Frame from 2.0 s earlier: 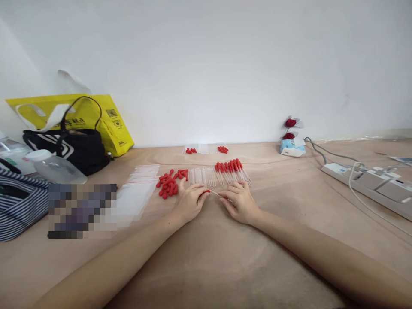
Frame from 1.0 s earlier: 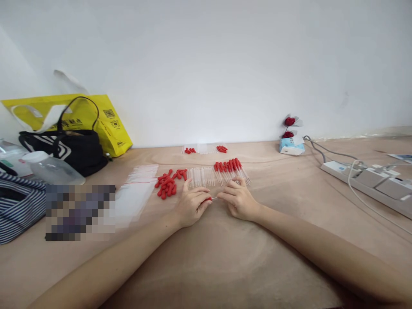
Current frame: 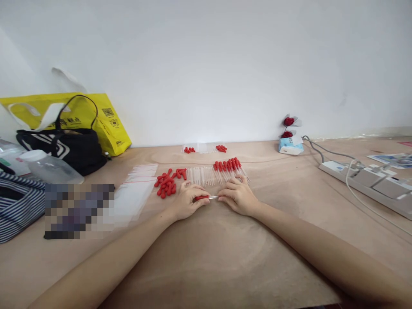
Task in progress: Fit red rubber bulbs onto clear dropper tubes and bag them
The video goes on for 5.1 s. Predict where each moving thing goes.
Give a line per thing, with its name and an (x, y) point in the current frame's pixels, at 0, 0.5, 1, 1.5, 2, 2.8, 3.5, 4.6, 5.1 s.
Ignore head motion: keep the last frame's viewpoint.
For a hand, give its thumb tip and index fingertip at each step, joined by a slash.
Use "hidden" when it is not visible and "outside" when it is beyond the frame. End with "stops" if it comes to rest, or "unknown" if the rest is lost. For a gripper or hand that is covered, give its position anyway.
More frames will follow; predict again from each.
red rubber bulb: (202, 197) (225, 170) (215, 166) (213, 165) (213, 165) hidden hidden hidden hidden
clear dropper tube: (217, 197) (229, 178) (219, 176) hidden hidden hidden hidden hidden hidden
red rubber bulb: hidden hidden hidden hidden (178, 169) (203, 196) (202, 194) (205, 200) (202, 200)
clear dropper tube: hidden hidden hidden hidden (214, 185) (217, 196) (216, 193) (216, 198) (215, 198)
left hand: (209, 201)/(212, 200) (198, 186)/(198, 183) (190, 181)/(189, 175) (178, 178)/(177, 177) (185, 169)/(183, 170) (204, 198)/(203, 198) (203, 195)/(204, 195) (207, 200)/(209, 203) (207, 200)/(208, 203)
right hand: (219, 198)/(219, 198) (225, 172)/(224, 171) (218, 172)/(218, 172) (213, 174)/(215, 174) (219, 189)/(222, 190) (222, 197)/(224, 198) (222, 197)/(220, 197) (228, 197)/(219, 201) (219, 197)/(219, 202)

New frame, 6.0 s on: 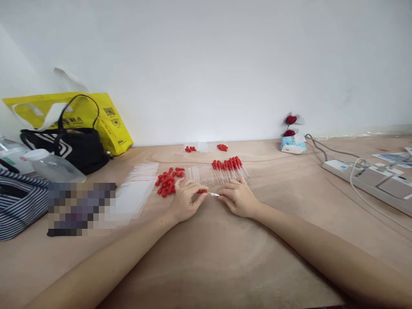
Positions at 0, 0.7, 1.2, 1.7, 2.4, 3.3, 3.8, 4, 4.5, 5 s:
red rubber bulb: (202, 191) (226, 165) hidden hidden hidden hidden hidden hidden hidden hidden
clear dropper tube: (216, 195) (228, 175) hidden hidden hidden hidden hidden hidden hidden hidden
red rubber bulb: hidden hidden hidden (174, 170) (182, 167) (205, 193) (208, 191) (209, 190) (210, 198) (209, 200)
clear dropper tube: hidden hidden hidden (217, 180) (220, 192) (223, 192) (221, 191) (220, 192) (220, 198) (219, 200)
left hand: (205, 193)/(207, 192) (195, 188)/(196, 189) (188, 182)/(188, 182) (181, 171)/(179, 172) (185, 166)/(186, 167) (203, 195)/(205, 195) (208, 194)/(210, 191) (211, 193)/(212, 192) (212, 197)/(213, 200) (214, 200)/(214, 202)
right hand: (220, 198)/(219, 198) (227, 170)/(226, 172) (217, 174)/(216, 175) (223, 182)/(224, 182) (223, 192)/(228, 192) (227, 194)/(225, 194) (226, 195)/(223, 195) (224, 196)/(220, 195) (227, 197)/(220, 199) (223, 199)/(217, 202)

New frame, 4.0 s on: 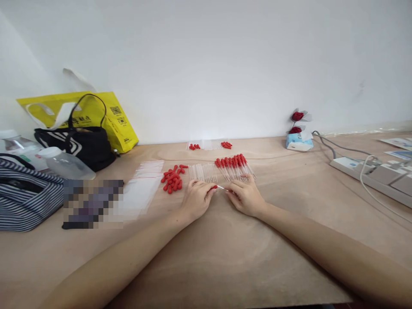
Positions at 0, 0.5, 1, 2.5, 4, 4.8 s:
red rubber bulb: (213, 187) (214, 194) (213, 197) (215, 164) hidden hidden
clear dropper tube: (224, 189) (224, 194) (223, 197) (217, 174) hidden hidden
red rubber bulb: hidden hidden hidden hidden (175, 180) (209, 196)
left hand: (215, 189)/(217, 189) (217, 194)/(218, 196) (219, 197)/(219, 198) (179, 173)/(180, 173) (179, 182)/(176, 186) (211, 197)/(212, 195)
right hand: (228, 193)/(224, 192) (231, 194)/(224, 195) (228, 195)/(222, 198) (216, 172)/(216, 171) (216, 174)/(217, 174) (221, 197)/(224, 192)

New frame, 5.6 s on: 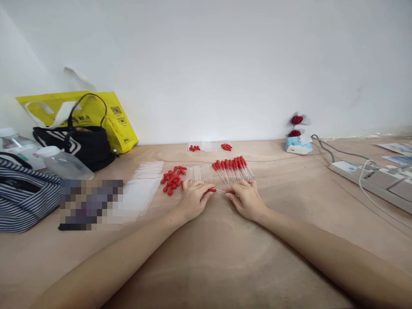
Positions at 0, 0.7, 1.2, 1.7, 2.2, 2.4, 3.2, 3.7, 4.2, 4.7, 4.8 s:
red rubber bulb: (212, 190) (212, 196) (211, 199) (209, 198) (203, 187) (216, 168) (214, 165) hidden hidden hidden hidden
clear dropper tube: (224, 191) (223, 197) (222, 199) (221, 197) (217, 192) (225, 177) (217, 175) hidden hidden hidden hidden
red rubber bulb: hidden hidden hidden hidden hidden hidden hidden (183, 185) (203, 196) stops
clear dropper tube: hidden hidden hidden hidden hidden hidden hidden hidden (219, 181) (226, 193) (225, 195)
left hand: (211, 192)/(215, 191) (214, 196)/(216, 198) (215, 200)/(216, 202) (214, 198)/(213, 201) (205, 190)/(205, 184) (190, 180)/(189, 173) (182, 188)/(181, 186) (183, 186)/(186, 185) (198, 194)/(205, 199) (210, 200)/(207, 191) (209, 196)/(208, 192)
right hand: (228, 194)/(227, 196) (227, 198)/(222, 199) (224, 199)/(221, 201) (225, 198)/(223, 197) (222, 196)/(222, 198) (226, 179)/(225, 182) (217, 171)/(221, 170) (211, 175)/(213, 175) (225, 183)/(228, 187) (231, 198)/(233, 194) (231, 197)/(233, 196)

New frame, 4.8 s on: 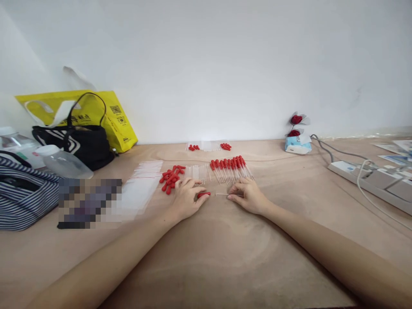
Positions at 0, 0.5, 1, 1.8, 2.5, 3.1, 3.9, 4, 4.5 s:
red rubber bulb: (204, 194) (207, 190) (209, 191) (212, 201) (210, 198) (227, 168) hidden hidden hidden
clear dropper tube: (223, 195) (221, 191) (219, 194) (221, 200) (221, 198) (231, 177) hidden hidden hidden
left hand: (208, 195)/(207, 192) (209, 191)/(209, 192) (210, 191)/(212, 192) (214, 200)/(215, 203) (211, 198)/(213, 200) (200, 192)/(200, 178) (180, 182)/(175, 181) (180, 182)/(177, 178) (180, 180)/(178, 179)
right hand: (229, 196)/(231, 196) (229, 192)/(230, 195) (223, 199)/(221, 200) (226, 199)/(223, 202) (226, 198)/(225, 197) (226, 169)/(226, 170) (211, 171)/(213, 173) (211, 171)/(213, 172) (215, 173)/(216, 173)

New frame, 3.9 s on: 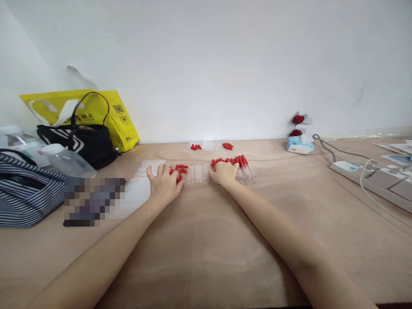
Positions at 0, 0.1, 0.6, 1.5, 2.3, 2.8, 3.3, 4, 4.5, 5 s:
red rubber bulb: hidden hidden (181, 177) (208, 195) (213, 189) (211, 191) (210, 193) (213, 198) (212, 198) (218, 164)
clear dropper tube: hidden hidden hidden (227, 189) (224, 190) (223, 193) (224, 194) (224, 198) (224, 197) (223, 173)
left hand: (183, 181)/(178, 180) (182, 181)/(180, 177) (183, 179)/(181, 178) (211, 198)/(210, 191) (213, 190)/(216, 190) (214, 191)/(216, 192) (216, 194)/(217, 195) (219, 198)/(220, 198) (213, 197)/(215, 200) (205, 189)/(204, 175)
right hand: (213, 170)/(216, 172) (213, 170)/(215, 171) (217, 172)/(219, 172) (232, 194)/(237, 190) (229, 193)/(230, 194) (228, 195)/(228, 197) (228, 194)/(228, 196) (226, 197)/(224, 198) (226, 199)/(227, 199) (223, 170)/(224, 168)

